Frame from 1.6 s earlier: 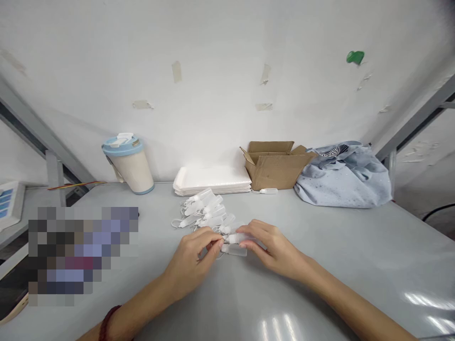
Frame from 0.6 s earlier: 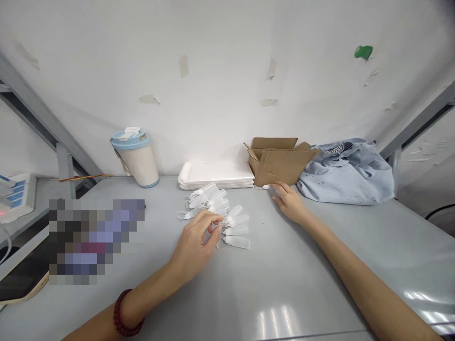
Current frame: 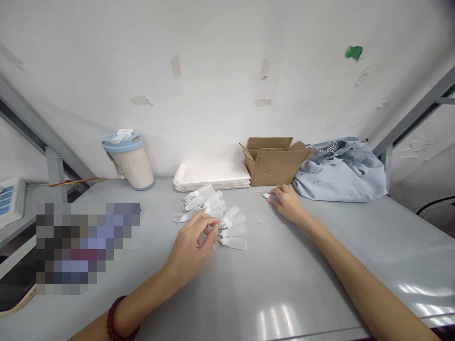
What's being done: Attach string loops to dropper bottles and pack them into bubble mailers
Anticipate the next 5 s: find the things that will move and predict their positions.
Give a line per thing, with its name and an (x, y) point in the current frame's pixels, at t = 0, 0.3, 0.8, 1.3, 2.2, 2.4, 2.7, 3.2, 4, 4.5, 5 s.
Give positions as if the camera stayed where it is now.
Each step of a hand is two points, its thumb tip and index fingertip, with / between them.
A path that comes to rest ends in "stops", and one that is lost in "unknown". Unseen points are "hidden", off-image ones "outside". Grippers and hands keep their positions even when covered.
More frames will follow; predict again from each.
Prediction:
small clear dropper bottle with loop: (271, 196) (260, 206) (244, 223) (240, 231) (238, 241) (238, 242) (237, 239) (241, 228) (233, 221) (233, 221) (235, 228)
left hand: (215, 228)/(221, 227) (215, 226)/(220, 220) (219, 229)/(226, 232) (222, 233)/(230, 238) (219, 243)/(231, 249) (220, 245)/(231, 250) (221, 242)/(230, 249) (221, 235)/(223, 234) (208, 220)/(214, 227) (208, 222)/(213, 227) (214, 227)/(215, 234)
right hand: (268, 196)/(269, 196) (256, 206)/(253, 207) (245, 222)/(239, 230) (242, 228)/(237, 239) (235, 238)/(238, 253) (234, 239)/(236, 253) (236, 241)/(229, 240) (247, 228)/(235, 228) (247, 221)/(241, 211) (243, 223)/(234, 209) (239, 224)/(230, 211)

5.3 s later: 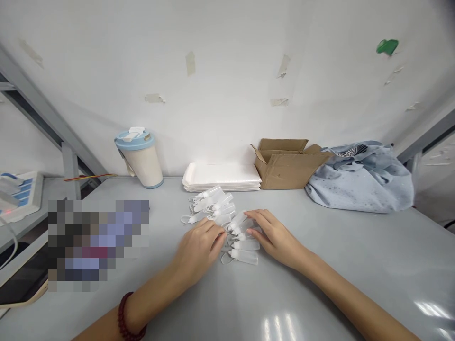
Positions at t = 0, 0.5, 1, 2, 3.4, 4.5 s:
small clear dropper bottle with loop: (247, 244) (247, 244) (241, 247) hidden (254, 231) (248, 235)
small clear dropper bottle with loop: (245, 257) (245, 257) (242, 260) (247, 245) (262, 237) (255, 245)
left hand: (223, 232)/(224, 240) (225, 237)/(224, 242) (220, 248)/(223, 250) (229, 242)/(232, 242) (219, 229)/(223, 234) (229, 234)/(231, 229)
right hand: (251, 229)/(242, 215) (250, 231)/(240, 218) (245, 257)/(245, 248) (246, 245)/(240, 239) (262, 234)/(248, 230) (240, 188)/(236, 183)

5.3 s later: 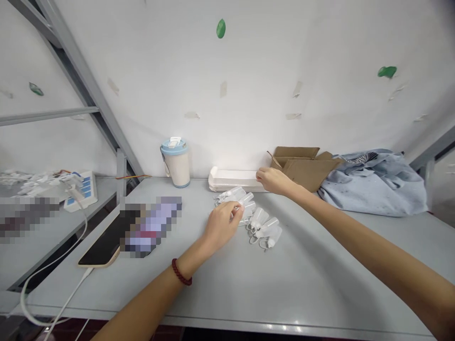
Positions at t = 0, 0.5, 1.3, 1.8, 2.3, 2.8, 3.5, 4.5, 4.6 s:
white bubble mailer: (238, 176) (259, 190) (297, 221) (308, 204) (307, 209) (307, 210) (303, 210) (297, 220) (297, 219)
left hand: (243, 208)/(243, 212) (223, 193)/(221, 194) (262, 222)/(256, 233) (254, 223)/(249, 226) (250, 223)/(250, 227) (241, 211)/(243, 214) (251, 225)/(253, 225) (249, 217)/(251, 220) (253, 221)/(256, 223)
right hand: (257, 184)/(256, 178) (281, 209)/(275, 207) (276, 238)/(269, 212) (293, 210)/(293, 195) (291, 213)/(288, 198) (290, 216)/(286, 200) (289, 215)/(286, 199) (283, 227)/(275, 209) (282, 229)/(274, 211)

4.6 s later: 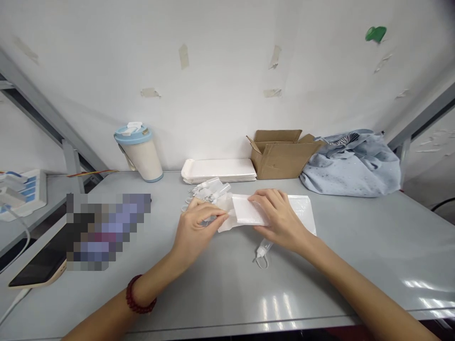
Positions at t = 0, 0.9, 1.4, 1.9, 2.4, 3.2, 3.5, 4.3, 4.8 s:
small clear dropper bottle with loop: (264, 247) (251, 235) (230, 201) (232, 212) (223, 193) (230, 201) (230, 202) hidden hidden
white bubble mailer: (269, 212) (278, 201) (276, 202) (266, 215) (302, 202) (328, 262) (284, 227) (275, 229) (282, 229)
left hand: (225, 215)/(228, 218) (242, 255)/(243, 260) (215, 208)/(219, 212) (221, 213)/(224, 218) (203, 198)/(198, 198) (208, 204)/(204, 204) (205, 209)/(201, 212) (228, 235)/(235, 240) (238, 236)/(236, 250)
right hand: (257, 220)/(248, 203) (265, 206)/(261, 189) (264, 208)/(259, 192) (257, 223)/(248, 205) (300, 205)/(294, 189) (337, 249)/(293, 229) (300, 230)/(278, 211) (261, 249)/(246, 223) (249, 256)/(238, 237)

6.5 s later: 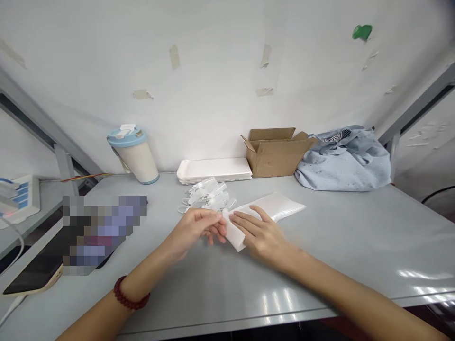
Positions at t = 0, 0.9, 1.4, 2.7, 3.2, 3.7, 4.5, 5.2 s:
white bubble mailer: (263, 215) (270, 219) (278, 194) (274, 188) stops
white bubble mailer: (214, 168) (214, 168) (214, 168) (217, 175) (242, 179) (261, 214) (258, 214) (277, 197)
small clear dropper bottle with loop: hidden hidden (227, 229) (227, 229) (227, 229) hidden hidden (232, 220)
left hand: (224, 214)/(227, 230) (230, 226)/(224, 234) (254, 195)/(246, 209) (235, 183)/(236, 188) (205, 177)/(199, 160) (227, 208)/(226, 204) (226, 206)/(219, 220) (229, 226)/(238, 216)
right hand: (242, 230)/(229, 228) (253, 223)/(246, 226) (260, 206)/(261, 191) (261, 193)/(256, 181) (277, 188)/(266, 190) (239, 233)/(239, 193) (250, 220)/(234, 208) (264, 202)/(257, 185)

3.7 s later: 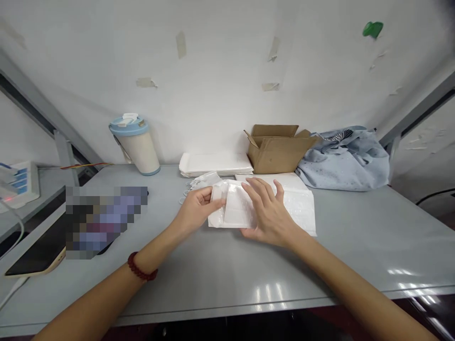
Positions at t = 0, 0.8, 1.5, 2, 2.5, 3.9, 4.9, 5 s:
white bubble mailer: (262, 207) (258, 207) (278, 191) (272, 203) (275, 206) (274, 202) (269, 212) (269, 212)
small clear dropper bottle with loop: hidden hidden (233, 213) (225, 194) (229, 197) hidden hidden hidden
small clear dropper bottle with loop: hidden hidden hidden hidden hidden (210, 181) (226, 199) (226, 201)
left hand: (228, 201)/(228, 197) (227, 199)/(219, 213) (229, 218)/(239, 209) (221, 193)/(213, 191) (220, 193)/(226, 210) (203, 179)/(206, 181) (225, 215)/(233, 229) (226, 218)/(233, 234)
right hand: (239, 225)/(240, 187) (250, 214)/(236, 201) (264, 197)/(258, 180) (256, 212)/(246, 191) (257, 214)/(246, 194) (256, 209)/(248, 189) (254, 223)/(239, 200) (254, 223)/(239, 201)

